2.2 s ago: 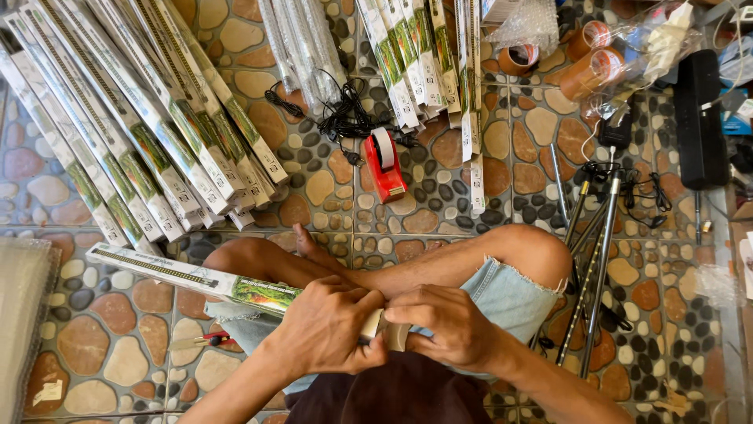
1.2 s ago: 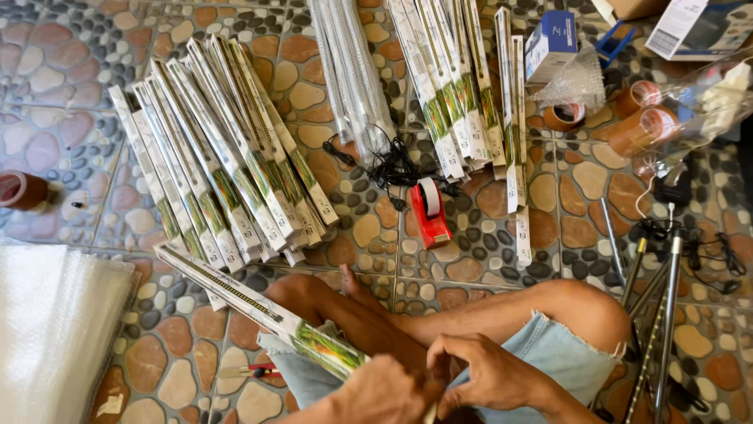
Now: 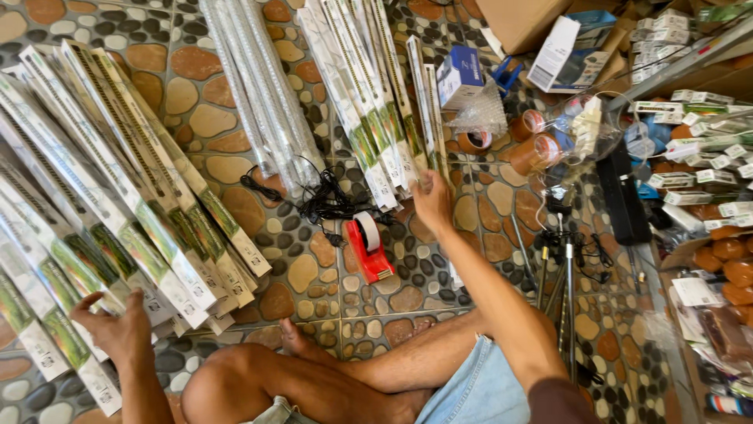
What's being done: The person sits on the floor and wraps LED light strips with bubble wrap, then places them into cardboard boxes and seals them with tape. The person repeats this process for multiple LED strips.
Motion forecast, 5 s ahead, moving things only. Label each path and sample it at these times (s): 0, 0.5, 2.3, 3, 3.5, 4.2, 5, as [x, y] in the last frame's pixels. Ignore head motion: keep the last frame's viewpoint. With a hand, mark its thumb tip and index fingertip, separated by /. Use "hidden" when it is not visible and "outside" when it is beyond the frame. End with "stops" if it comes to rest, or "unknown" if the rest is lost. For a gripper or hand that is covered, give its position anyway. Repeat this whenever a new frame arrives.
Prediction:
long white and green LED box: [61, 210] outside stops
long white and green LED box: [346, 111] [305, 100] hidden hidden outside stops
bubble-wrapped LED light with black cord: [271, 94] [271, 94] [308, 142] [169, 154] [256, 187] [229, 184] [219, 243]
left hand: [135, 289]/[99, 298] [248, 275]/[261, 235] [242, 378]/[226, 315] [310, 237]/[307, 239] [365, 290]/[359, 281] [363, 305]/[346, 297] [299, 278]/[297, 282]
right hand: [411, 183]/[420, 175] [352, 232]/[352, 221] [349, 197]/[355, 191] [366, 323]/[350, 290] [407, 353]/[400, 310] [390, 369]/[376, 349] [387, 382]/[376, 359]

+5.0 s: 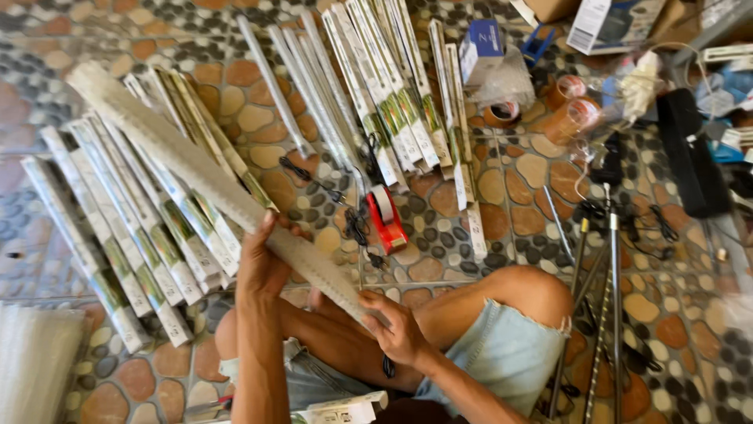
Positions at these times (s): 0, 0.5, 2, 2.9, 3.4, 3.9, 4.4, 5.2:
bubble-wrapped LED light with black cord: [229, 200] [215, 226] [316, 247] [303, 263] [305, 260] [298, 271] [301, 264] [307, 274]
left hand: [273, 215]/[277, 222] [246, 232]/[258, 228] [346, 241]/[351, 229] [275, 196]/[259, 200] [243, 196]/[267, 185] [250, 212]/[248, 198] [255, 209]/[254, 195] [204, 200]/[280, 200]
right hand: [366, 319]/[361, 301] [394, 232]/[398, 230] [336, 289]/[321, 257] [394, 236]/[399, 234] [406, 254]/[414, 256] [406, 254]/[415, 258] [382, 242]/[385, 240] [247, 237]/[248, 189]

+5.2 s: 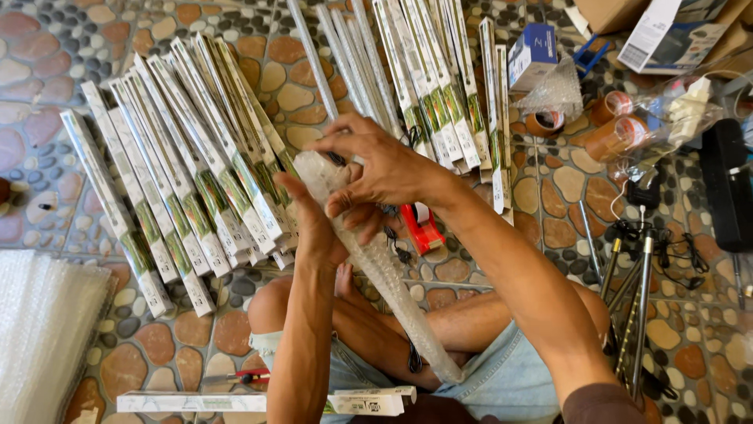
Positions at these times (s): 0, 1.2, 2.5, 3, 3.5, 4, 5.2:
long white and green LED box: [256, 403] [256, 403] [256, 403] [256, 403] [256, 403] [256, 403] [239, 341]
bubble-wrapped LED light with black cord: [376, 261] [289, 258] [329, 271] [332, 270] [338, 248] [317, 241] [384, 229]
left hand: [288, 174]/[355, 183] [159, 186]/[185, 212] [193, 209]/[206, 222] [186, 213]/[198, 195] [290, 211]/[303, 218] [279, 208]/[289, 209] [384, 323]/[348, 248]
right hand: [324, 217]/[321, 168] [420, 330]/[425, 303] [448, 319]/[448, 310] [449, 320]/[448, 312] [442, 326]/[443, 320] [435, 323]/[435, 317] [501, 334]/[496, 341]

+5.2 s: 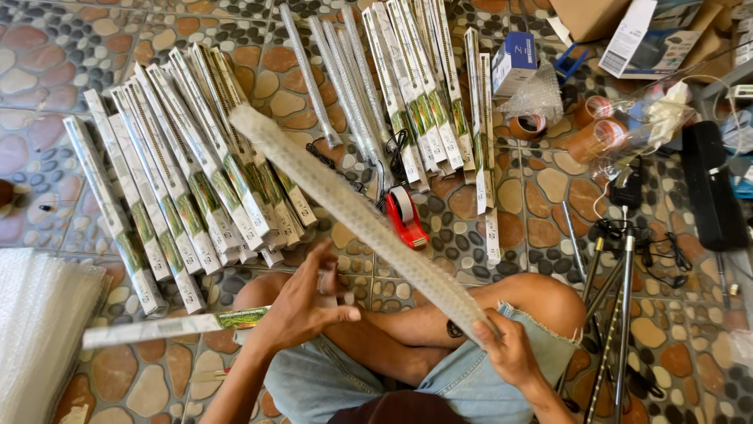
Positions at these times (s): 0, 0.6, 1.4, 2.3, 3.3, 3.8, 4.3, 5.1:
long white and green LED box: [218, 322] [226, 319] [211, 314] [134, 309] [200, 343] [190, 341] [176, 348] [202, 333]
bubble-wrapped LED light with black cord: [367, 226] [286, 227] [398, 215] [373, 278] [385, 345] [395, 357] [383, 362] [387, 304]
left hand: [358, 309]/[328, 240] [321, 218]/[322, 248] [305, 311]/[304, 311] [277, 245]/[251, 215] [351, 340]/[366, 320] [336, 364]/[354, 327] [323, 356]/[327, 340] [341, 310]/[360, 286]
right hand: [478, 327]/[475, 335] [403, 343]/[412, 311] [474, 305]/[470, 297] [476, 350]/[472, 328] [424, 358]/[431, 333] [459, 376]/[450, 342] [459, 381]/[455, 362] [399, 343]/[397, 324]

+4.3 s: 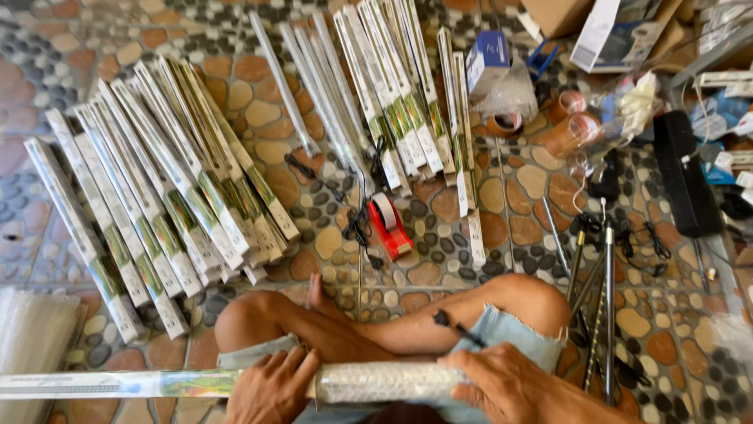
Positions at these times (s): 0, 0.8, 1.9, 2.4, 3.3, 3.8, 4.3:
long white and green LED box: [153, 384] [176, 370] [192, 420] [203, 418] [136, 399] [161, 376] [178, 367]
bubble-wrapped LED light with black cord: [371, 382] [372, 320] outside [387, 406] [367, 366] [379, 367] [370, 379]
left hand: [311, 377]/[314, 360] [324, 331]/[342, 305] [342, 394]/[339, 407] [313, 379]/[310, 391] [332, 355]/[335, 357] [350, 350]/[348, 355] [333, 368]/[333, 361]
right hand: [449, 395]/[443, 376] [386, 360]/[383, 340] outside/[381, 409] outside/[470, 391] [371, 345]/[380, 335] [382, 379]/[373, 341] [399, 361]/[384, 352]

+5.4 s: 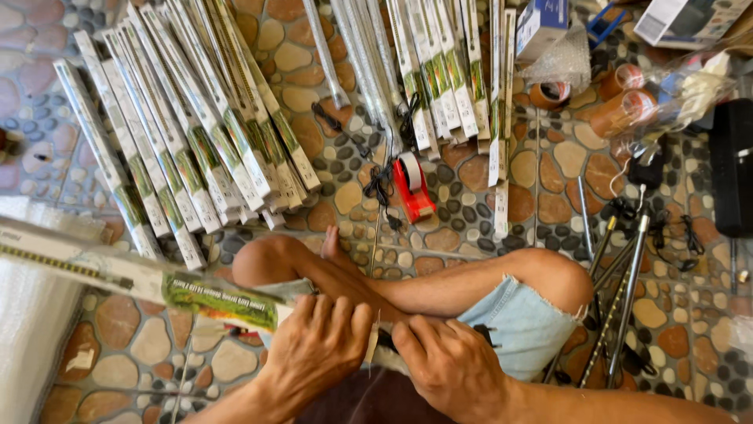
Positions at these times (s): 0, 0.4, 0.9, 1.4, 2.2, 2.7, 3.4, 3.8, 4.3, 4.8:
long white and green LED box: [165, 287] [192, 294] [191, 284] [225, 292] [238, 287] [261, 308] [258, 290] [263, 286] [258, 278] [260, 280]
bubble-wrapped LED light with black cord: [388, 350] [383, 335] [380, 359] [391, 358] [418, 351] [423, 353] [412, 337] [408, 330] hidden hidden
left hand: [359, 307]/[352, 323] [361, 304]/[356, 316] [358, 314]/[348, 328] [385, 318]/[367, 331] [385, 319]/[381, 328] [396, 329]/[395, 337] [387, 346]/[375, 343] [367, 315]/[368, 316] [375, 331]/[368, 325] [370, 323]/[366, 319]
right hand: [409, 331]/[402, 329] [406, 338]/[387, 308] [387, 369]/[405, 340] [375, 381]/[412, 346] [448, 357]/[428, 339] [431, 347]/[438, 347] [393, 343]/[376, 323] [402, 334]/[384, 297] [395, 316]/[388, 330] [379, 304]/[379, 317]

